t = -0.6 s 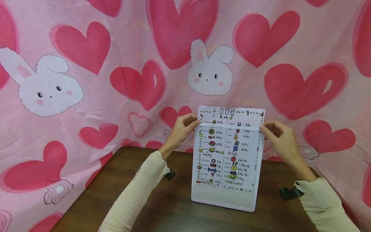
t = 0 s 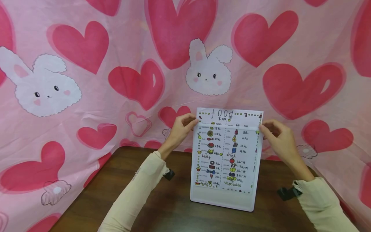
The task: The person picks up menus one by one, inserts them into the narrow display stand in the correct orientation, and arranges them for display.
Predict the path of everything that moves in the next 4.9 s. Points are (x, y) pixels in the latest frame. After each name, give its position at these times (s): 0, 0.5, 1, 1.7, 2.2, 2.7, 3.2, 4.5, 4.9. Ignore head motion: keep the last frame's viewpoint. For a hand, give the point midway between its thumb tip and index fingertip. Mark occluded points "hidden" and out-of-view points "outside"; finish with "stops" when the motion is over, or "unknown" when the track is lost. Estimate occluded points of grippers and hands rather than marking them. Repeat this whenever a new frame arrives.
illustrated paper food menu: (224, 151) (224, 151) (224, 151) (223, 152) (223, 154) (223, 155) (223, 156) stops

